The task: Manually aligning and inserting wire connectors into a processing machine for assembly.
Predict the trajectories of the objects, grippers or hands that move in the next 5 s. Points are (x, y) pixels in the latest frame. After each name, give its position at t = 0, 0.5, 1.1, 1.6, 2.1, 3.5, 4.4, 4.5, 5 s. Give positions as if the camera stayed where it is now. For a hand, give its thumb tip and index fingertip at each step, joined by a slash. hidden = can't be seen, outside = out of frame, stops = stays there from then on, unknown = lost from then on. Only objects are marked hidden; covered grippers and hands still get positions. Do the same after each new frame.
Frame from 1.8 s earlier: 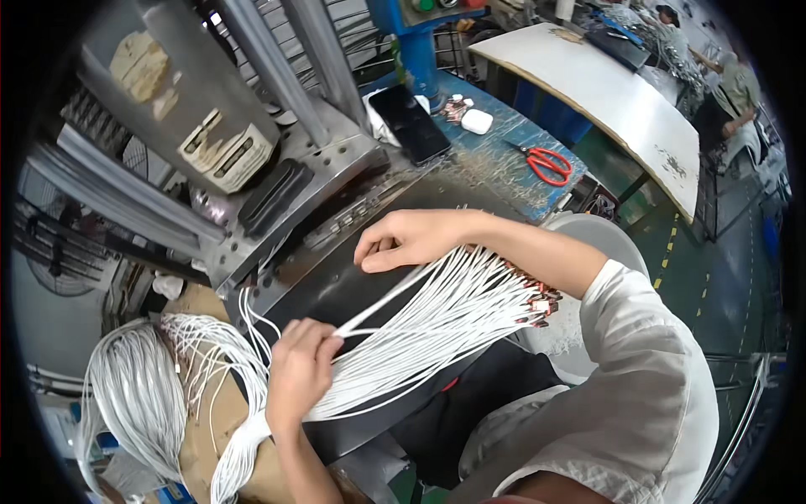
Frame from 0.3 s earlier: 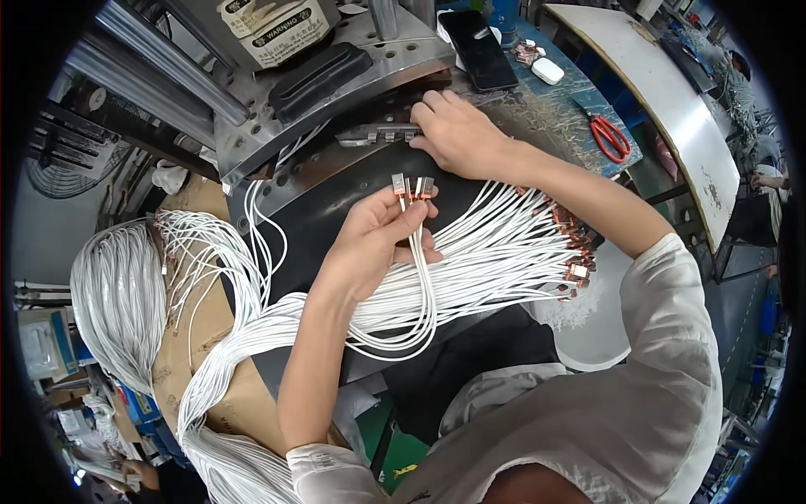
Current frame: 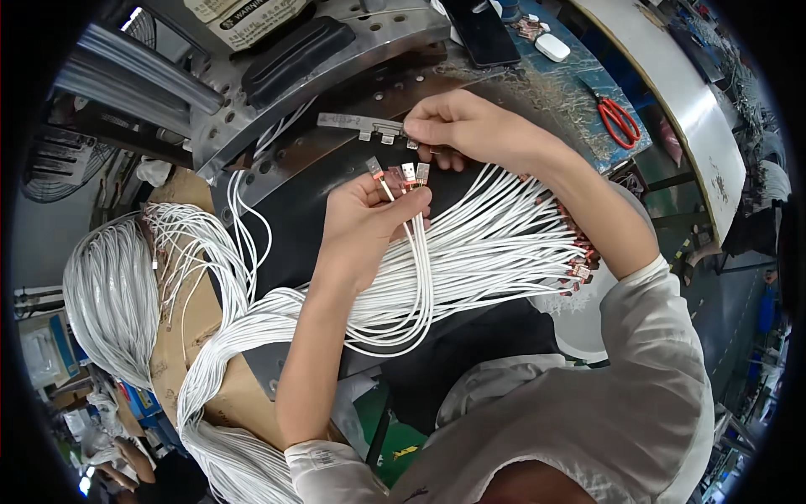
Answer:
metal connector jig bar: (378, 126) (382, 134) (377, 130) (377, 144) (395, 129) (403, 134) (379, 144) (366, 146) hidden
bunch of four white USB cables: (246, 217) (246, 217) (246, 217) (246, 217) (246, 217) (270, 216) hidden hidden hidden
bunch of four white USB cables: (419, 258) (413, 255) (413, 242) (416, 245) (425, 243) (421, 202) (428, 185) (416, 187) (339, 141)
left hand: (425, 193)/(418, 188) (414, 186)/(412, 186) (401, 175)/(405, 177) (402, 180)/(404, 187) (399, 198)/(402, 192) (280, 240)/(271, 246) (458, 218)/(423, 187) (453, 211)/(418, 191) (352, 106)/(335, 118)
right hand: (405, 130)/(416, 147) (406, 134)/(407, 150) (403, 133)/(400, 145) (406, 141)/(405, 148) (410, 154)/(406, 137) (377, 54)/(378, 41) (442, 124)/(416, 109) (418, 124)/(397, 120) (356, 25)/(350, 9)

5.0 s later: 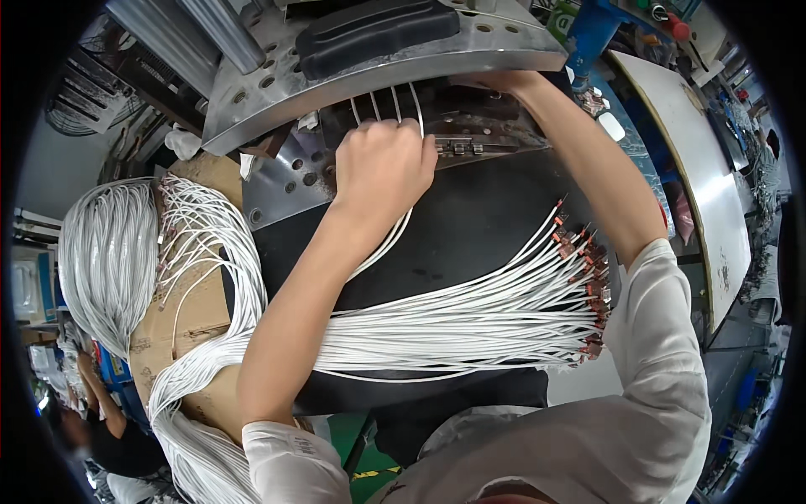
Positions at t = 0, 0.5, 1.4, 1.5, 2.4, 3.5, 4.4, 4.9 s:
bunch of four white USB cables: (397, 170) (405, 193) (412, 176) (411, 176) (401, 182) (401, 182) (401, 182) (291, 186)
left hand: (427, 140)/(405, 147) (430, 121)/(406, 115) (400, 111)/(390, 83) (400, 112)/(392, 84) (366, 392)/(357, 376) unknown
right hand: (441, 53)/(440, 34) (442, 61)/(442, 47) (419, 92)/(430, 113) (415, 91)/(424, 113) (562, 333)/(530, 338) outside outside (527, 373)/(497, 285)

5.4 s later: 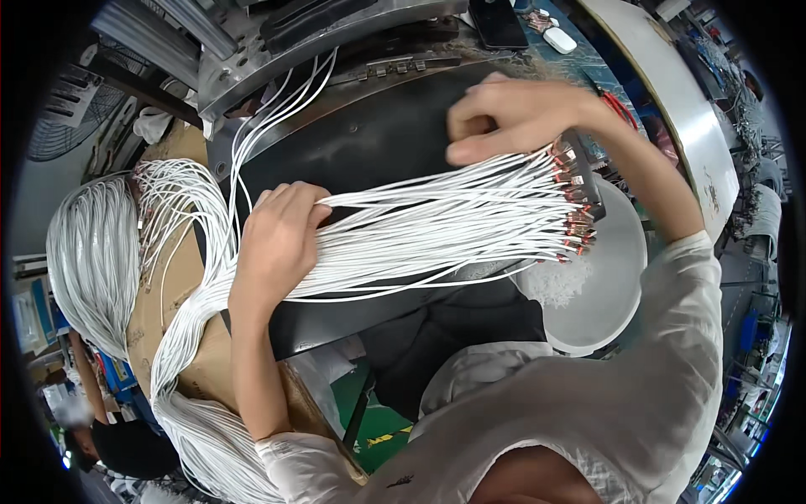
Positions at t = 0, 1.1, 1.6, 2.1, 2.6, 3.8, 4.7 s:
metal connector jig bar: (395, 68) (395, 68) (395, 68) (388, 82) (379, 85) (396, 95) (419, 96)
bunch of four white USB cables: (262, 126) (262, 126) (262, 126) (262, 126) (262, 126) (262, 126) (255, 109)
bunch of four white USB cables: (416, 186) (389, 96) (456, 198) (407, 209) (414, 203) (428, 207) (451, 175)
left hand: (317, 208)/(321, 199) (222, 173)/(242, 165) (491, 108)/(497, 121) (420, 139)/(424, 133) (426, 133)/(424, 132) (402, 120)/(424, 146) (346, 77)/(333, 48)
right hand: (452, 167)/(473, 142) (455, 127)/(466, 133) (435, 64)/(431, 93) (432, 94)/(431, 72) (413, 97)/(407, 114) (425, 124)/(415, 107) (371, 11)/(371, 4)

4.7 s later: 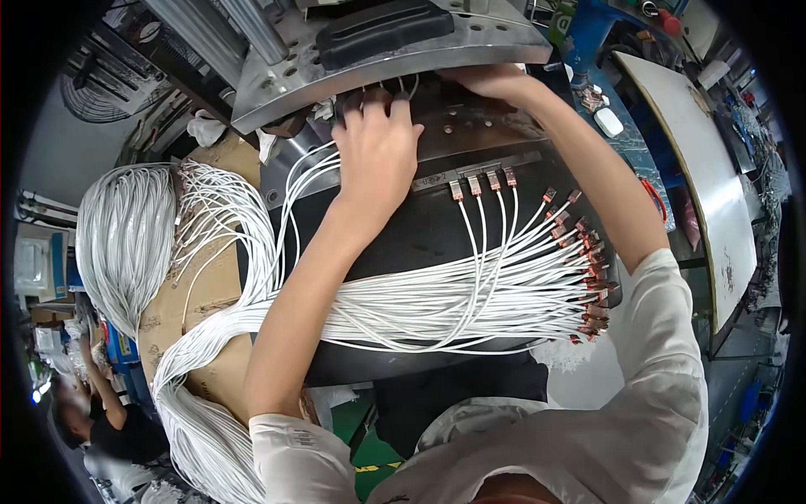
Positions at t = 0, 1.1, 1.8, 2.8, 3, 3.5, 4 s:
bunch of four white USB cables: (491, 252) (491, 252) (405, 181) (312, 181) stops
left hand: (408, 135)/(400, 103) (430, 275)/(415, 259) (438, 109)/(421, 116) (384, 408)/(405, 390) (353, 378)/(369, 371) (365, 375)/(363, 361) (494, 268)/(482, 220)
right hand: (439, 69)/(439, 60) (530, 169)/(523, 151) (443, 72)/(444, 47) (517, 386)/(507, 381) (554, 339)/(545, 334) (543, 340)/(538, 319) (697, 492)/(663, 487)

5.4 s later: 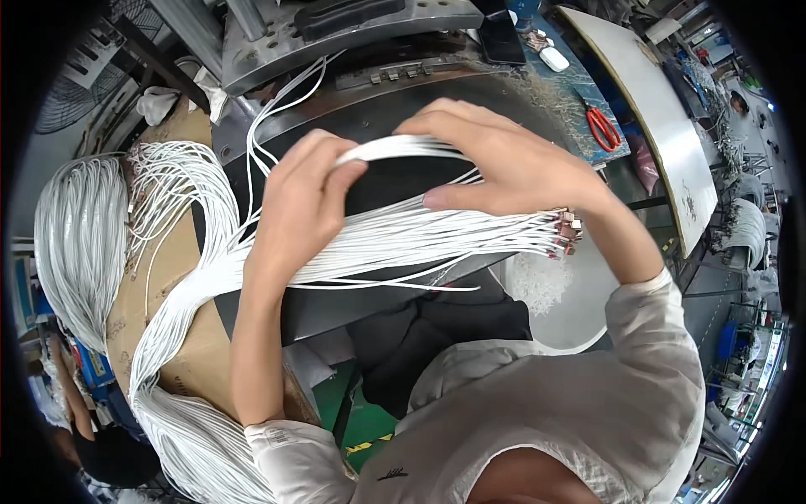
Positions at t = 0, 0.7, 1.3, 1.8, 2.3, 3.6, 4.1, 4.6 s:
metal connector jig bar: (398, 72) (398, 72) (398, 72) (398, 72) (382, 77) (396, 87) (396, 108) (402, 113)
bunch of four white USB cables: (403, 146) (403, 127) (409, 99) (477, 133) (386, 215) (425, 202) (434, 204) (442, 211)
left hand: (353, 167)/(350, 160) (340, 152)/(332, 145) (343, 153)/(347, 161) (437, 155)/(445, 168) (412, 138)/(418, 142) (422, 143)/(423, 144) (413, 139)/(416, 146) (426, 159)/(423, 168)
right hand: (437, 178)/(427, 143) (453, 166)/(428, 137) (470, 94)/(470, 103) (540, 120)/(528, 120) (414, 81)/(412, 55) (427, 95)/(416, 108) (426, 114)/(416, 121) (424, 135)/(414, 117)

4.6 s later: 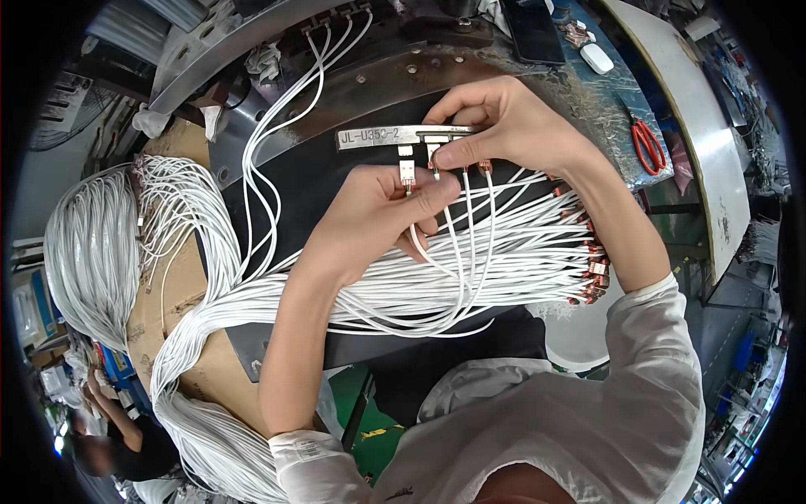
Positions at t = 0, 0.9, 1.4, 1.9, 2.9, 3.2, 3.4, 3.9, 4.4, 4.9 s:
metal connector jig bar: (413, 135) (422, 120) (420, 124) (435, 120) (435, 120) (435, 120) (435, 120) (417, 129) hidden hidden
metal connector jig bar: (335, 13) hidden hidden hidden (362, 72) (386, 73) stops
bunch of four white USB cables: (262, 129) (262, 129) (262, 129) (281, 124) (286, 143) (220, 165) (184, 195) hidden hidden hidden
bunch of four white USB cables: (458, 252) (465, 234) (478, 215) (473, 203) (473, 203) (473, 203) (473, 203) (444, 189) (361, 108) (355, 114)
translucent plastic sprue: hidden hidden hidden hidden (361, 71) (404, 71) (412, 82) hidden hidden hidden
left hand: (441, 193)/(440, 193) (418, 167)/(428, 188) (384, 154)/(372, 179) (360, 62)/(360, 36) (388, 123)/(378, 124) (150, 185)/(160, 188) (134, 205)/(123, 217) (517, 226)/(465, 194) (386, 61)/(369, 75) (396, 66)/(365, 57)
right hand: (441, 159)/(430, 132) (444, 141)/(436, 121) (443, 128)/(441, 116) (417, 0)/outside (427, 56)/(441, 54) (442, 62)/(443, 49) (417, 77)/(417, 64) (483, 113)/(464, 103) outside (381, 13)/outside

